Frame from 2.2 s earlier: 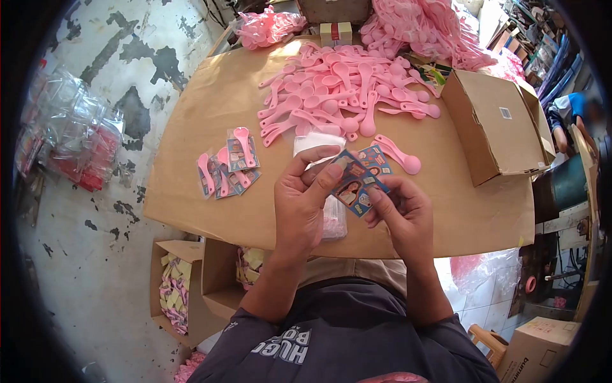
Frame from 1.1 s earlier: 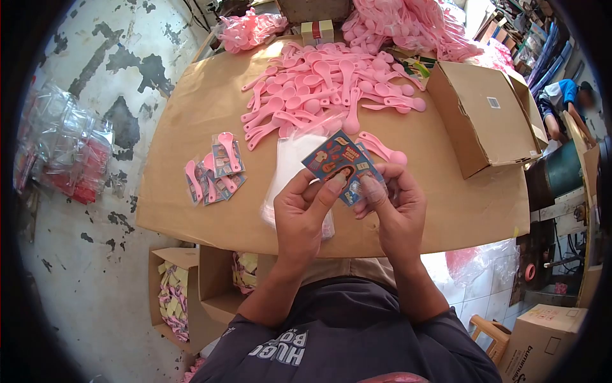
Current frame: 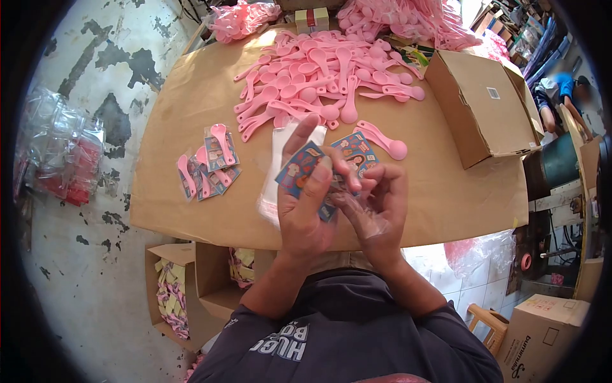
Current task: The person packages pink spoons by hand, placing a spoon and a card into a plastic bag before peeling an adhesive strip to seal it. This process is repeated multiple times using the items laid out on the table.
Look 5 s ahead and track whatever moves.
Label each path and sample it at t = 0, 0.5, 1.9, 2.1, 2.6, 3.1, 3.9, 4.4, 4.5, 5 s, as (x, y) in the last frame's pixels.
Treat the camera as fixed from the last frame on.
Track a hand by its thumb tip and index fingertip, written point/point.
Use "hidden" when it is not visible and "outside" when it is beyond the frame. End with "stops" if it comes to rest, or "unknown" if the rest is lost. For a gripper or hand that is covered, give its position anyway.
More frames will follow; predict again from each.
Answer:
blue illustrated card: (311, 180) (254, 175) (237, 165) (244, 166) (314, 179) (315, 170) (364, 192) (364, 216) (362, 214) (368, 219)
clear plastic bag: (330, 193) (275, 186) (258, 168) (265, 169) (323, 186) (329, 187) (364, 190) (364, 210) (363, 208) (369, 214)
pink plastic spoon: (382, 142) (382, 142) (387, 163) (356, 183) (308, 166) (309, 158) (355, 223) hidden hidden hidden
left hand: (322, 162)/(312, 115) (237, 152)/(244, 123) (201, 154)/(209, 126) (208, 159)/(217, 125) (282, 149)/(303, 123) (300, 138)/(325, 115) (363, 184)/(365, 158) (363, 202)/(363, 159) (362, 202)/(361, 155) (371, 211)/(369, 160)
right hand: (340, 189)/(363, 174) (414, 135)/(421, 130) (422, 164)/(427, 158) (392, 186)/(393, 181) (347, 204)/(355, 180) (383, 190)/(387, 167) (371, 192)/(390, 144) (384, 169)/(388, 150) (382, 166)/(384, 151) (391, 166)/(393, 158)

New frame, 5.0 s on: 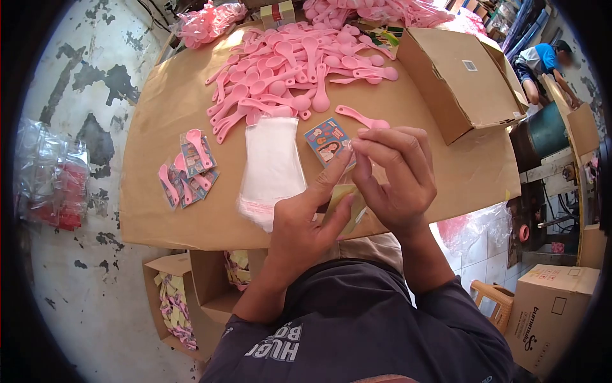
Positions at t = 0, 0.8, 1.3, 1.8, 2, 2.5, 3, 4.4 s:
blue illustrated card: (345, 206) (327, 178) (325, 176) (334, 199) (335, 203) (328, 192) (208, 158) (201, 153)
clear plastic bag: (345, 201) (327, 175) (325, 173) (334, 196) (335, 203) (328, 192) (208, 158) (201, 153)
pink plastic spoon: hidden (327, 154) (324, 156) hidden hidden hidden (206, 163) (204, 149)
blue illustrated card: (328, 141) (328, 141) (328, 141) (328, 141) (328, 141) (328, 141) (328, 141) (354, 117)
left hand: (349, 198)/(339, 144) (318, 166)/(320, 145) (305, 162)/(307, 145) (305, 182)/(309, 168) (299, 187)/(305, 181) (318, 196)/(304, 156) (207, 176)/(199, 152) (224, 165)/(223, 158)
right hand: (363, 148)/(362, 139) (380, 150)/(366, 147) (345, 159)/(337, 148) (363, 166)/(349, 164) (367, 169)/(353, 174) (350, 185)/(363, 165) (368, 136)/(375, 123) (377, 124)/(377, 129)

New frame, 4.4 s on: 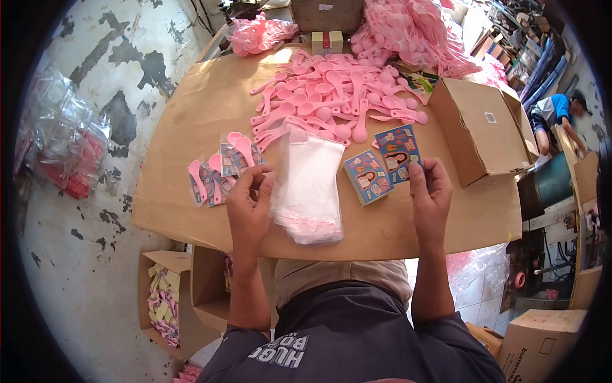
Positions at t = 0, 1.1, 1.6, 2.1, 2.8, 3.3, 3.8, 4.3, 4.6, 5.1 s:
blue illustrated card: (400, 153) (316, 179) (342, 186) (334, 193) (327, 166) (345, 161) (367, 167) (344, 186) (323, 179) (271, 177)
clear plastic bag: (285, 163) (235, 155) (294, 165) (313, 174) (315, 153) (334, 157) (355, 163) (355, 194) (345, 197) (292, 187)
left hand: (271, 173)/(269, 167) (252, 170)/(250, 161) (285, 163)/(287, 150) (314, 170)/(315, 154) (323, 167)/(322, 147) (345, 169)/(340, 151) (362, 180)/(355, 157) (336, 166)/(324, 120) (344, 179)/(346, 142) (265, 163)/(274, 141)
right hand: (413, 162)/(411, 166) (337, 187)/(343, 186) (364, 193)/(363, 188) (355, 198)/(357, 196) (366, 192)/(358, 182) (381, 190)/(372, 180) (378, 187)/(374, 179) (355, 201)/(362, 199) (349, 192)/(367, 176) (387, 154)/(380, 136)

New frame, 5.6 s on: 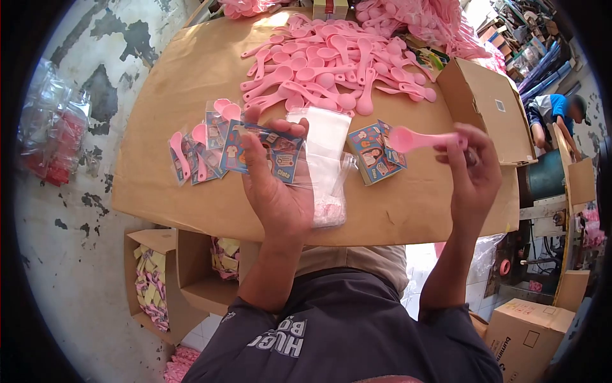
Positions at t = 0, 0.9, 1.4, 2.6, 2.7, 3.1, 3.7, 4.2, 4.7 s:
blue illustrated card: (262, 151) (348, 167) (353, 171) (383, 210) (382, 211) (381, 209) (387, 197) (388, 209) (393, 193)
clear plastic bag: (285, 158) (359, 180) (365, 190) (385, 201) (384, 202) (382, 202) (387, 194) (388, 209) (393, 193)
pink plastic spoon: (426, 141) (335, 158) (341, 159) hidden hidden (373, 186) (379, 174) hidden hidden
left hand: (239, 138)/(256, 104) (343, 148)/(367, 132) (351, 142)/(380, 128) (392, 191)/(389, 144) (388, 197)/(388, 150) (390, 187)/(383, 164) (379, 179)/(379, 163) (363, 184)/(369, 177) (389, 190)/(379, 146)
right hand: (447, 141)/(452, 127) (376, 193)/(399, 174) (400, 180)/(397, 161) (408, 160)/(417, 144) (410, 159)/(418, 146) (499, 159)/(506, 155) (410, 180)/(404, 169) (420, 188)/(411, 188) (418, 184)/(422, 162)

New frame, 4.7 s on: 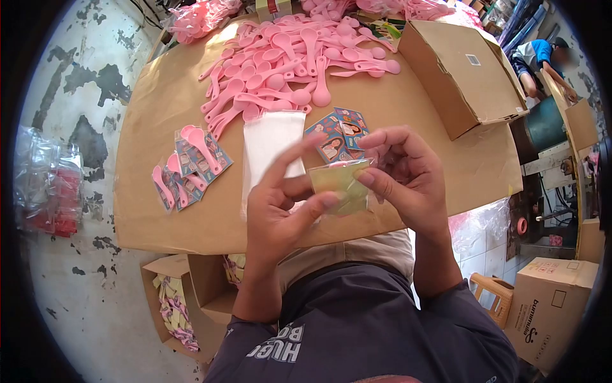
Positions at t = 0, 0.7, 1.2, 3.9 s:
blue illustrated card: (341, 188) (252, 174) (219, 204) hidden
clear plastic bag: (341, 188) (252, 174) (219, 204) hidden
left hand: (335, 185)/(319, 140) (247, 183)/(234, 156) (225, 212)/(207, 190) (217, 151)/(194, 121)
right hand: (368, 172)/(368, 146) (492, 280)/(477, 281) (426, 261)/(434, 248) unknown

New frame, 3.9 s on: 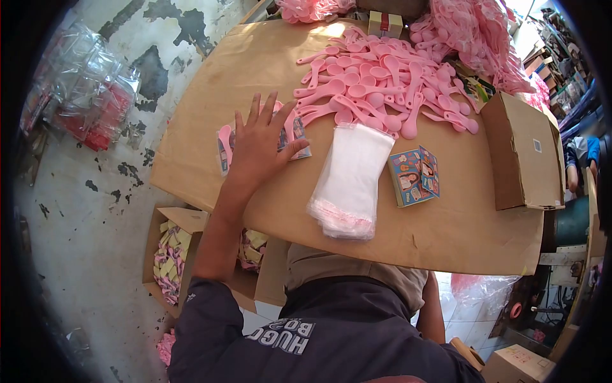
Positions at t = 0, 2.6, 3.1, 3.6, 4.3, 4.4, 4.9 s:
left hand: (303, 139)/(291, 102) (246, 166)/(236, 139) unknown

